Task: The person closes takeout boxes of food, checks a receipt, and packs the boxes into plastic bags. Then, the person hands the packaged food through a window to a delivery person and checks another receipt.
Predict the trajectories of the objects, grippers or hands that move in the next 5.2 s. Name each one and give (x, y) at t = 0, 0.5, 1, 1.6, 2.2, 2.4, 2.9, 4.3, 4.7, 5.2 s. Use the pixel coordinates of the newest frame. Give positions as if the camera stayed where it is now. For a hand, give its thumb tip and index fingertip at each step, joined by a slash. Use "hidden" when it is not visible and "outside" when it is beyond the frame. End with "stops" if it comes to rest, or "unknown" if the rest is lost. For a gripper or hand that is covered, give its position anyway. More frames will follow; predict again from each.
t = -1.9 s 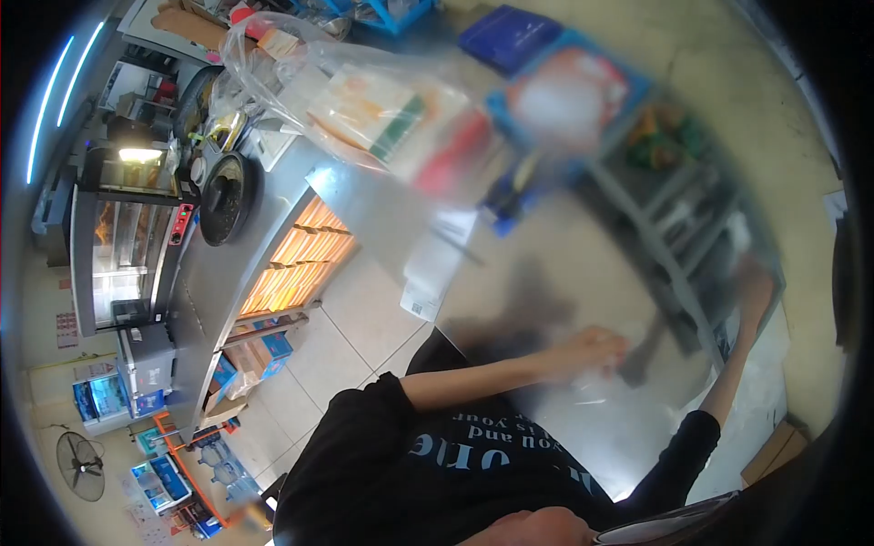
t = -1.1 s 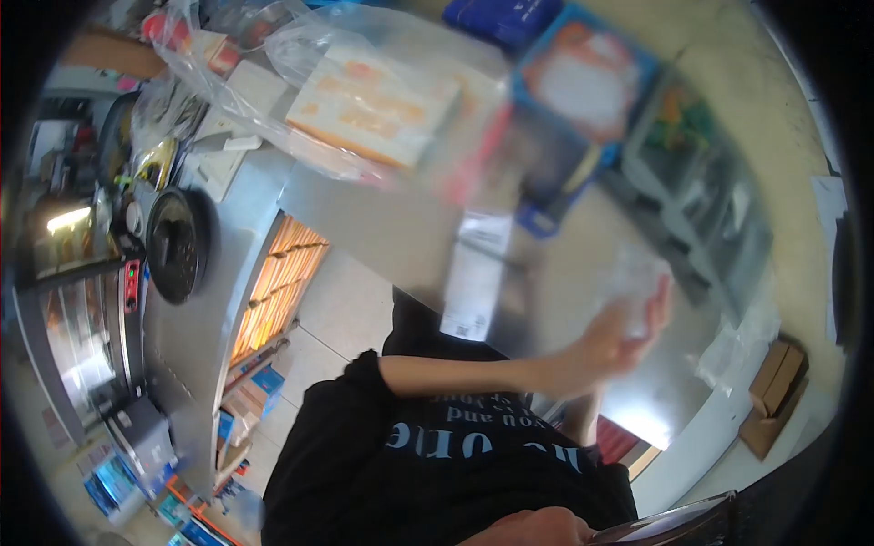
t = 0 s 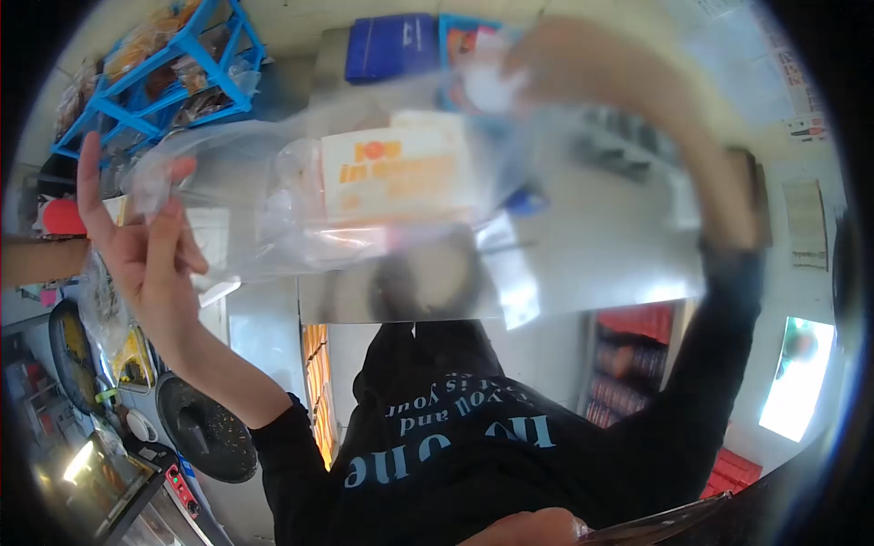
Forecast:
clear plastic bag of takeout boxes: (382, 180) (398, 175) (398, 175) (391, 174) (440, 162) (430, 158) (382, 161) (405, 197) (530, 328) (644, 328)
long white paper receipt: (508, 270) (496, 259) (537, 277) (780, 221) (403, 150) (400, 135) (407, 141) hidden hidden hidden
left hand: (167, 194)/(98, 147) (514, 285)/(510, 268) (544, 291)/(526, 257) (293, 189)/(185, 150) (378, 157)/(379, 124) (371, 170)/(369, 143) (199, 188)/(209, 136) (405, 179)/(436, 134) (605, 265)/(648, 229) (679, 305)/(697, 290)
right hand: (520, 116)/(499, 87) (499, 271)/(520, 244) (566, 308)/(575, 260) (675, 203)/(672, 180) (390, 220)/(385, 192) (405, 179)/(414, 153) (523, 172)/(537, 157) (360, 148)/(364, 150) (766, 282)/(810, 234) (707, 345)/(724, 322)

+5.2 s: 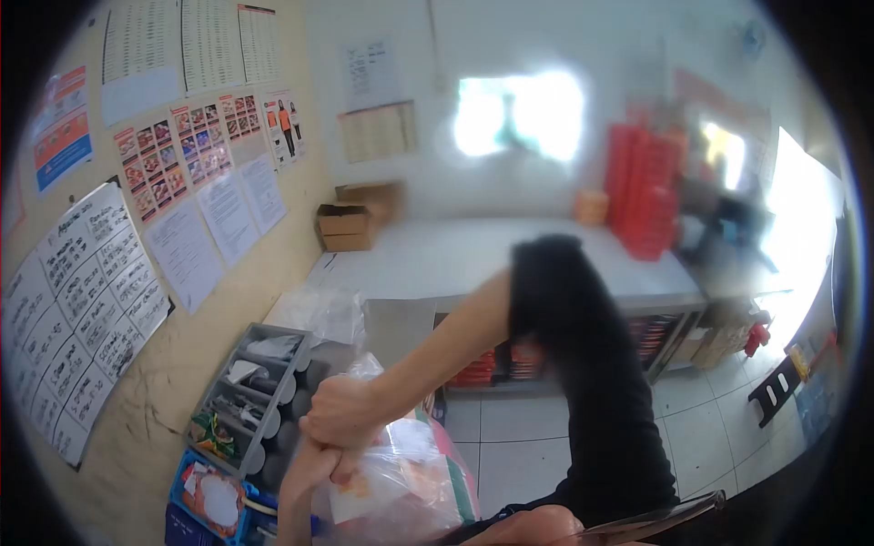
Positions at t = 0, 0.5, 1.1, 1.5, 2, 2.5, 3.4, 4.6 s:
clear plastic bag of takeout boxes: (393, 471) (308, 372) (324, 398) (299, 411) (307, 405) (316, 395) (307, 385) (302, 388)
thin plastic zip tie: hidden hidden hidden hidden (253, 332) (308, 389) (315, 397) (299, 393)
left hand: (360, 444)/(343, 424) (329, 372)/(302, 369) (323, 397)/(308, 390) (301, 393)/(303, 400) (306, 408)/(304, 412) (304, 408)/(308, 417) (300, 396)/(295, 397) (299, 398)/(296, 398)
right hand: (347, 474)/(341, 427) (310, 373)/(321, 368) (312, 392)/(315, 385) (231, 396)/(235, 394) (249, 326)/(244, 323) (309, 388)/(307, 386) (318, 393)/(318, 391) (304, 387)/(300, 386)

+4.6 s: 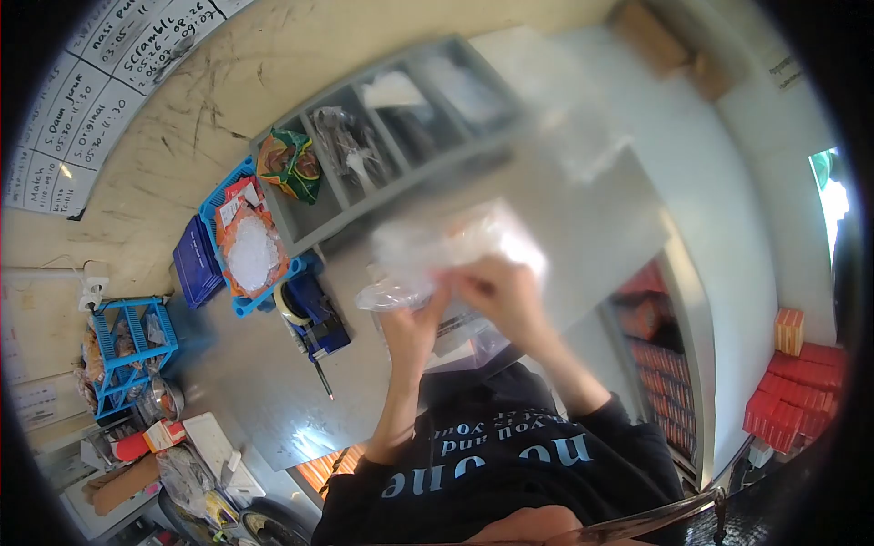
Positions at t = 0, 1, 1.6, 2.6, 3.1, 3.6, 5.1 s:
clear plastic bag of takeout boxes: (457, 273) (453, 276) (450, 278) (467, 286) (449, 317) (661, 391) (836, 222)
long white paper receipt: hidden hidden hidden hidden (449, 331) (665, 386) hidden
thin plastic zip tie: (445, 277) (440, 280) (442, 279) (491, 285) hidden hidden hidden
left hand: (438, 279)/(433, 274) (441, 286)/(430, 278) (442, 286)/(429, 276) (446, 298)/(425, 276) (403, 295)/(382, 256) (605, 417)/(602, 382) (810, 255)/(811, 253)
right hand: (460, 284)/(455, 271) (458, 279)/(456, 271) (458, 280)/(455, 268) (537, 273)/(521, 247) (471, 312)/(471, 264) (707, 343)/(685, 335) unknown

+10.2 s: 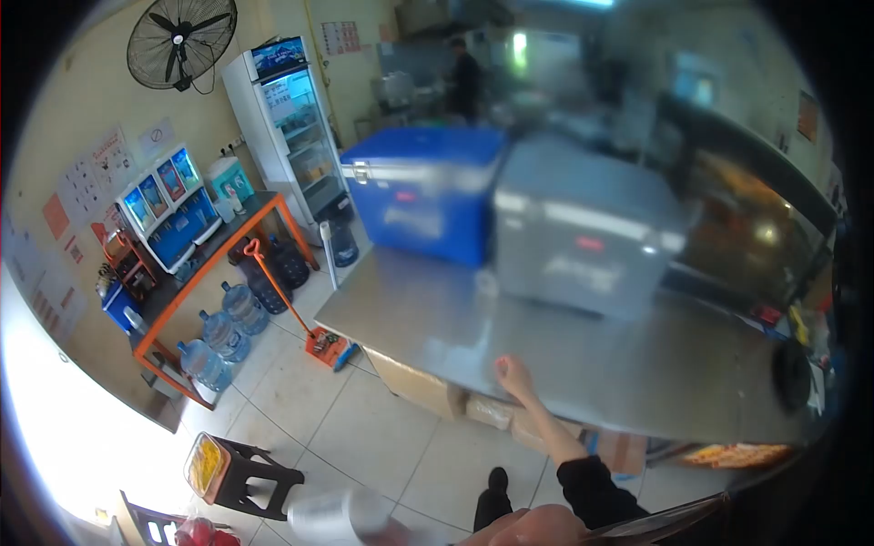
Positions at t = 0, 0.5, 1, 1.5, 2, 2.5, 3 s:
white paper receipt: (335, 519) (448, 328) (612, 486) (740, 512) (785, 466) (785, 410) (799, 393)
clear disposable plastic glove: (486, 283) (483, 301) (618, 486) (743, 505) hidden hidden hidden
left hand: (355, 489)/(364, 472) (467, 339)/(463, 339) (628, 495)/(617, 499) (745, 512)/(742, 511) (791, 459)/(787, 458) (785, 403)/(782, 403) (798, 383)/(796, 384)
right hand: (497, 373)/(498, 363) (504, 293)/(511, 291) (643, 496)/(642, 484) (767, 501)/(763, 486) (790, 411)/(784, 407) (772, 362)/(773, 355) (790, 407)/(791, 401)

